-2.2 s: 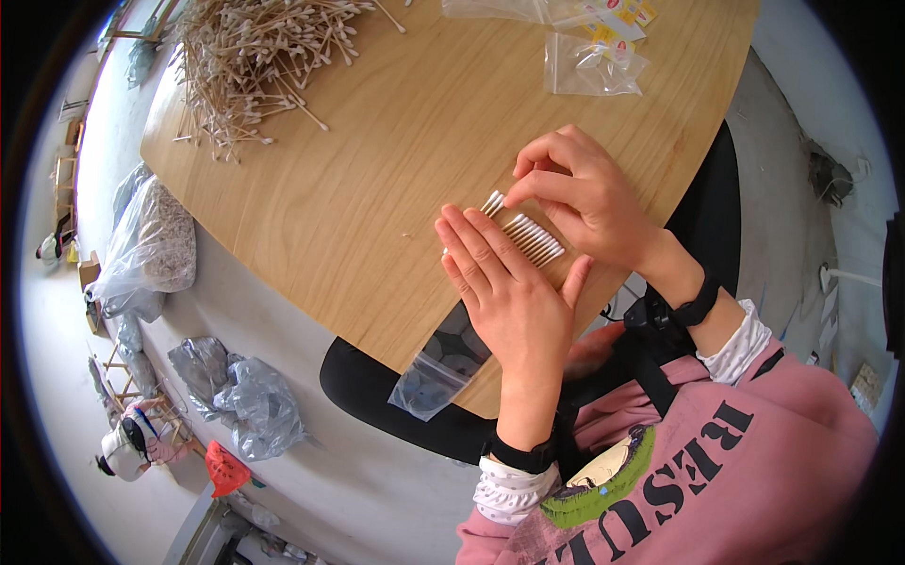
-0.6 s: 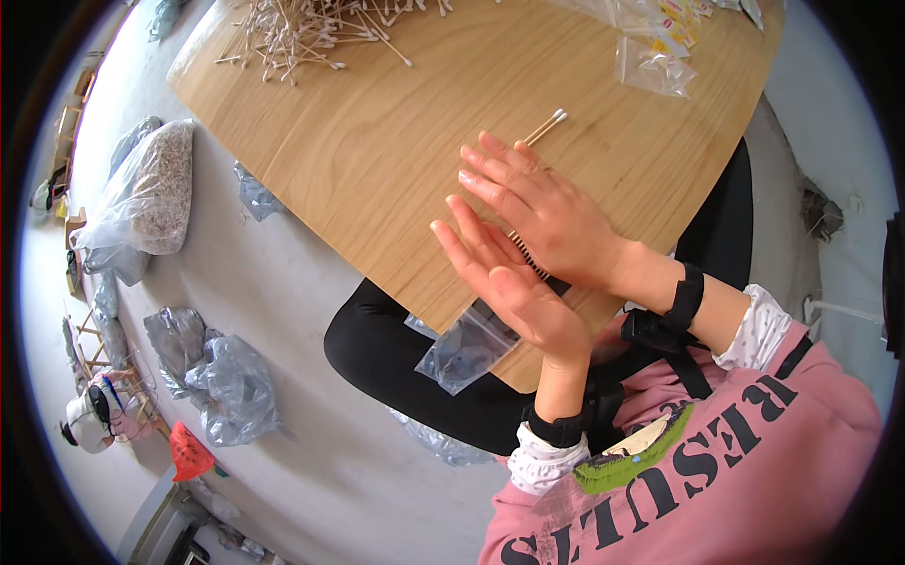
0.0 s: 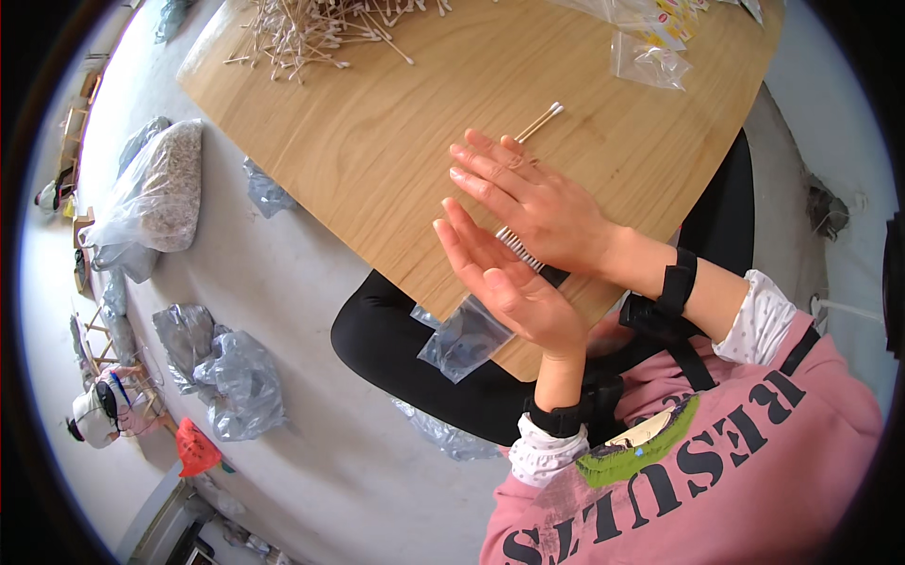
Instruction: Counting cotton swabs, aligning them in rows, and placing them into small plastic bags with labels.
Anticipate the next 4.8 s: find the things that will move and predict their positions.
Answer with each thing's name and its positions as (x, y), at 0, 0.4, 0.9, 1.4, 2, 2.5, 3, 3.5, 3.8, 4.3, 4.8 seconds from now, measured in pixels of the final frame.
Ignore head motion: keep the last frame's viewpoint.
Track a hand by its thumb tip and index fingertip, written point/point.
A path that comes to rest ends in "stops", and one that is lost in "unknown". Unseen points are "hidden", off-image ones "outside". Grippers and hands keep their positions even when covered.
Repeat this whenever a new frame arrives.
neat row of cotton swabs: (523, 244) (512, 272) (510, 276) (498, 290) (492, 283) (500, 290) (501, 290) (497, 296) (489, 306) stops
black card: (488, 314) (499, 297) (504, 290) (531, 241) (541, 225) (547, 227) (526, 259) stops
small clear zip bag: (464, 340) (484, 319) (487, 311) (486, 313) (476, 299) (462, 340) stops
left hand: (480, 273)/(436, 222) (516, 333)/(469, 290) (514, 318)/(471, 282) (513, 314)/(468, 277) (504, 295)/(496, 308) (506, 323)/(454, 302) (500, 302)/(434, 274) (554, 304)/(461, 266) (417, 340)/(361, 326) (394, 307)/(377, 291) (458, 307)/(435, 305)
right hand: (495, 213)/(460, 176) (482, 239)/(447, 209) (478, 246)/(447, 213) (463, 264)/(427, 235) (467, 257)/(429, 228) (464, 261)/(430, 231) (508, 225)/(481, 169) (689, 57)/(674, 25) (669, 108)/(658, 84) (691, 148)/(727, 130) (689, 155)/(715, 146)

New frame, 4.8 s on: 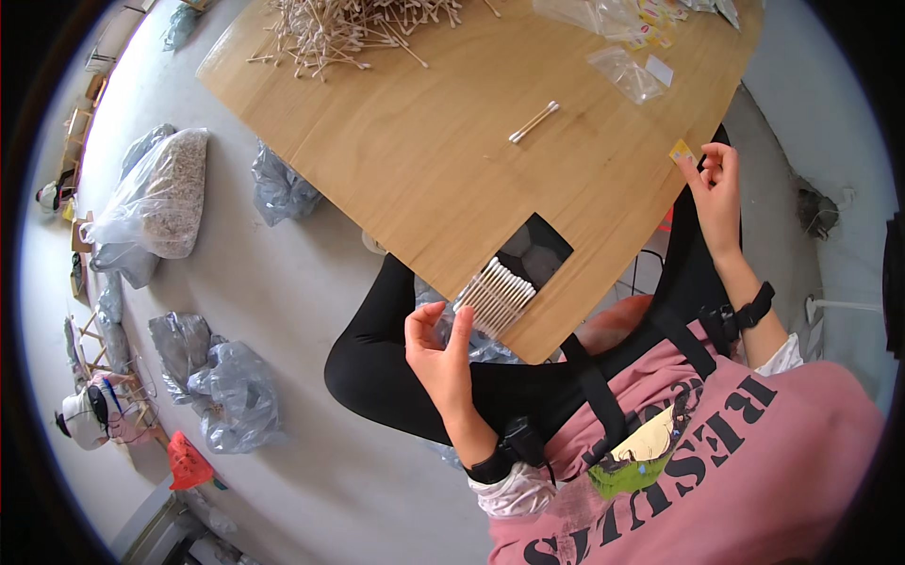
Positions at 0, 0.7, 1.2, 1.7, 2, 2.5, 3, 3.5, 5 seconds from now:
small clear zip bag: (471, 332) (461, 321) (460, 319) (452, 322) (457, 332) (472, 327) (455, 329) stops
yellow label: (682, 153) (539, 253) (521, 267) (500, 289) (499, 290) (503, 295) stops
left hand: (463, 306)/(440, 305) (490, 302)/(459, 306) (496, 301)/(471, 305) (493, 302)/(473, 306) (463, 311)/(466, 315) (437, 319)/(468, 322) (449, 311)/(470, 320) (450, 308)/(471, 318) (457, 299)/(470, 310)
right hand: (680, 157)/(704, 148) (564, 258)/(557, 245) (530, 261)/(548, 245) (512, 281)/(527, 266) (511, 288)/(528, 271) (531, 251)/(517, 225) (540, 273)/(493, 231) (530, 247)/(504, 217) (540, 255)/(527, 238)

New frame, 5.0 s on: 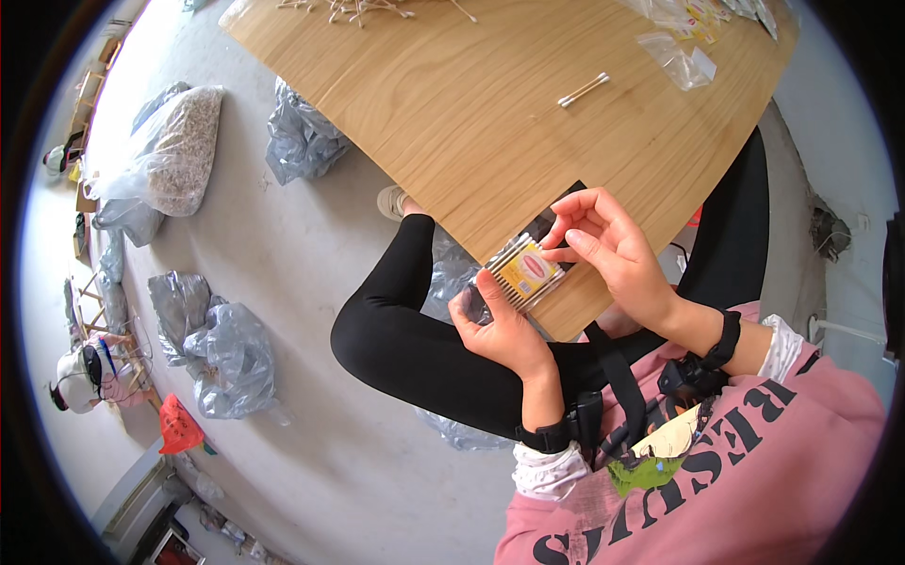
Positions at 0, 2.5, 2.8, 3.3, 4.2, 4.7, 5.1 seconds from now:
small clear zip bag: (479, 302) (482, 302) (495, 298) (499, 292) (473, 317) stops
yellow label: (529, 270) (519, 277) (515, 291) stops
left hand: (475, 272)/(486, 285) (477, 273)/(487, 279) (456, 287)/(486, 282) (478, 270)/(495, 277) (463, 308)/(448, 302) (600, 228)/(578, 195) (623, 225)/(596, 193)
right hand: (568, 232)/(555, 214) (547, 310)/(522, 280) (588, 227)/(570, 190) (571, 301)/(542, 238) (583, 209)/(557, 155) (504, 31)/(514, 3) outside

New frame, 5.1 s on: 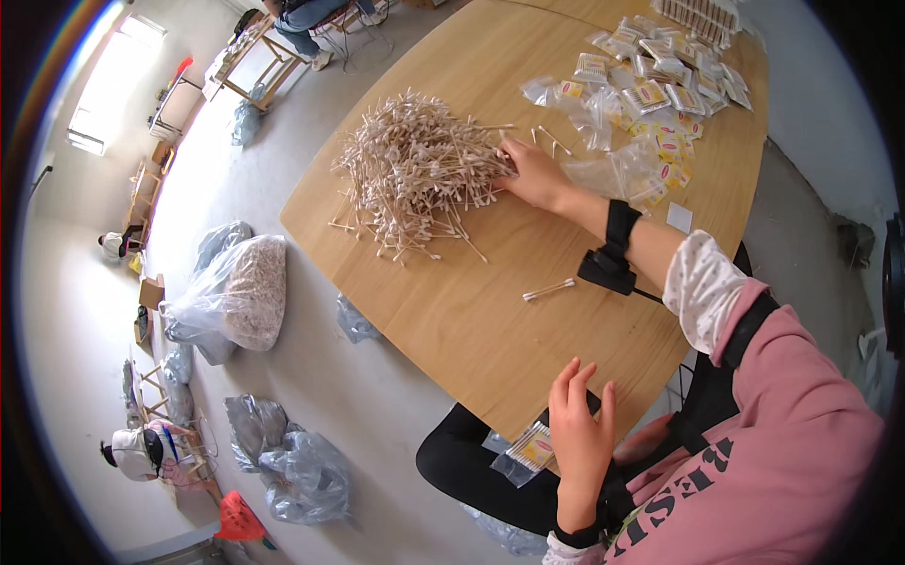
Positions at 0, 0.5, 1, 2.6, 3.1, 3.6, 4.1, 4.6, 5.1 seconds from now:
handful of cotton swabs: (495, 167) (543, 256) (557, 308) (563, 303) (550, 327) (561, 318) (559, 320) (566, 333) (580, 335)
left hand: (612, 386)/(591, 367) (565, 336)/(544, 308) (550, 347)/(494, 305) (544, 324)/(542, 314) (533, 352)/(531, 341) (552, 348)/(546, 333) (579, 350)/(531, 316) (603, 348)/(548, 323) (617, 350)/(562, 324)
right hand: (492, 186)/(500, 154) (563, 269)/(558, 240) (570, 304)/(560, 294) (583, 293)/(573, 283) (552, 234)/(550, 228) (549, 287)/(546, 278) (579, 322)/(554, 295) (605, 323)/(600, 314) (598, 273)/(597, 266)

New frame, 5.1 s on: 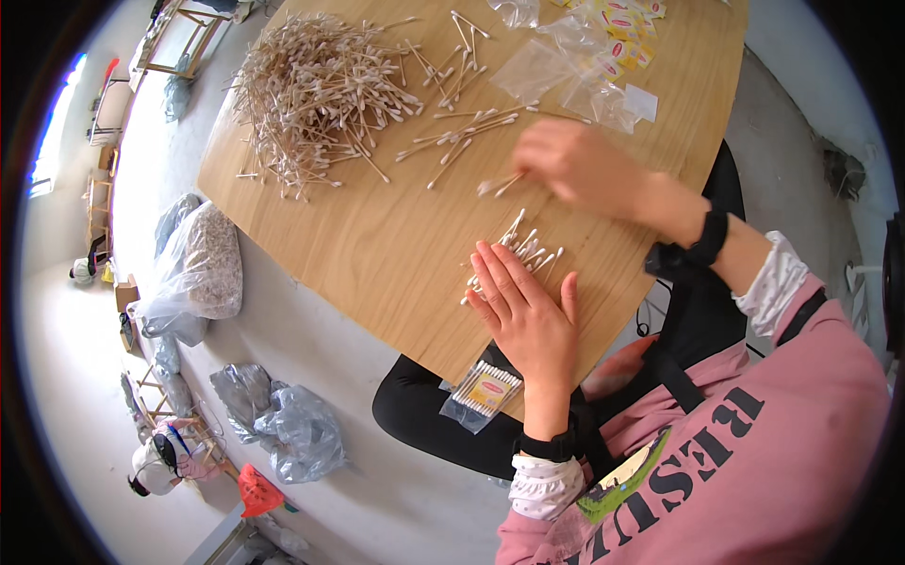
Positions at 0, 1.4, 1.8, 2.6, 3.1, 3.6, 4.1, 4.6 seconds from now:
handful of cotton swabs: (518, 257) (524, 288) (521, 275) (508, 263) (479, 248) (493, 252) (510, 258) (505, 267)
left hand: (569, 271)/(492, 247) (603, 298)/(501, 281) (595, 289)/(490, 264) (582, 283)/(476, 259) (548, 258)/(439, 232) (571, 271)/(463, 240) (591, 275)/(481, 240) (566, 330)/(476, 318)
right hand: (532, 177)/(528, 169) (523, 231)/(509, 219) (565, 207)/(559, 201) (567, 208)/(561, 202) (566, 210)/(561, 204) (568, 210)/(561, 204) (572, 208)/(557, 200) (568, 303)/(536, 257)

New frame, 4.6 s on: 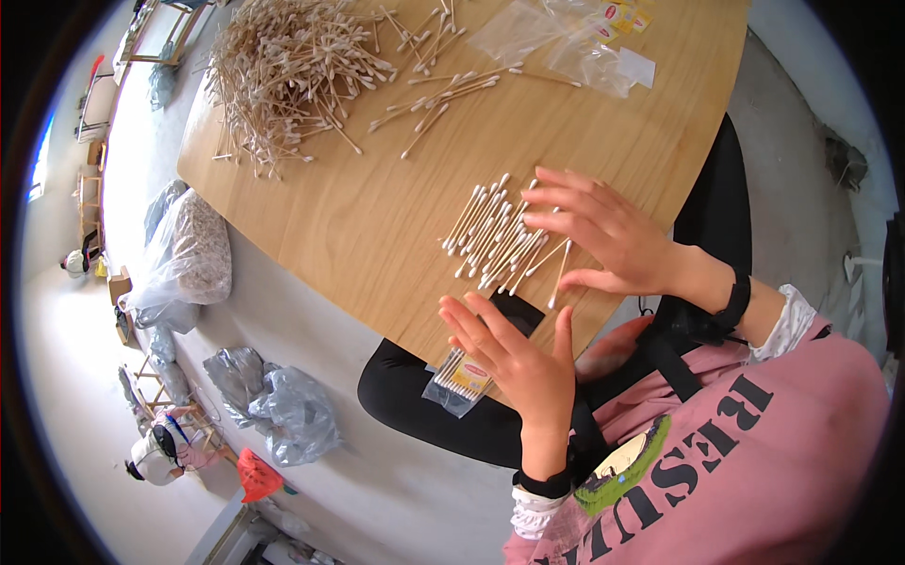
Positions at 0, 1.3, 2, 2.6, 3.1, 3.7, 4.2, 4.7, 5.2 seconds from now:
right hand: (567, 276)/(532, 225) (575, 197)/(577, 188) (577, 247)/(582, 240) (537, 183)/(520, 149) (539, 197)/(523, 169) (437, 214)/(416, 189) (503, 164)/(460, 143) (497, 140)/(449, 143) (579, 148)/(525, 134)

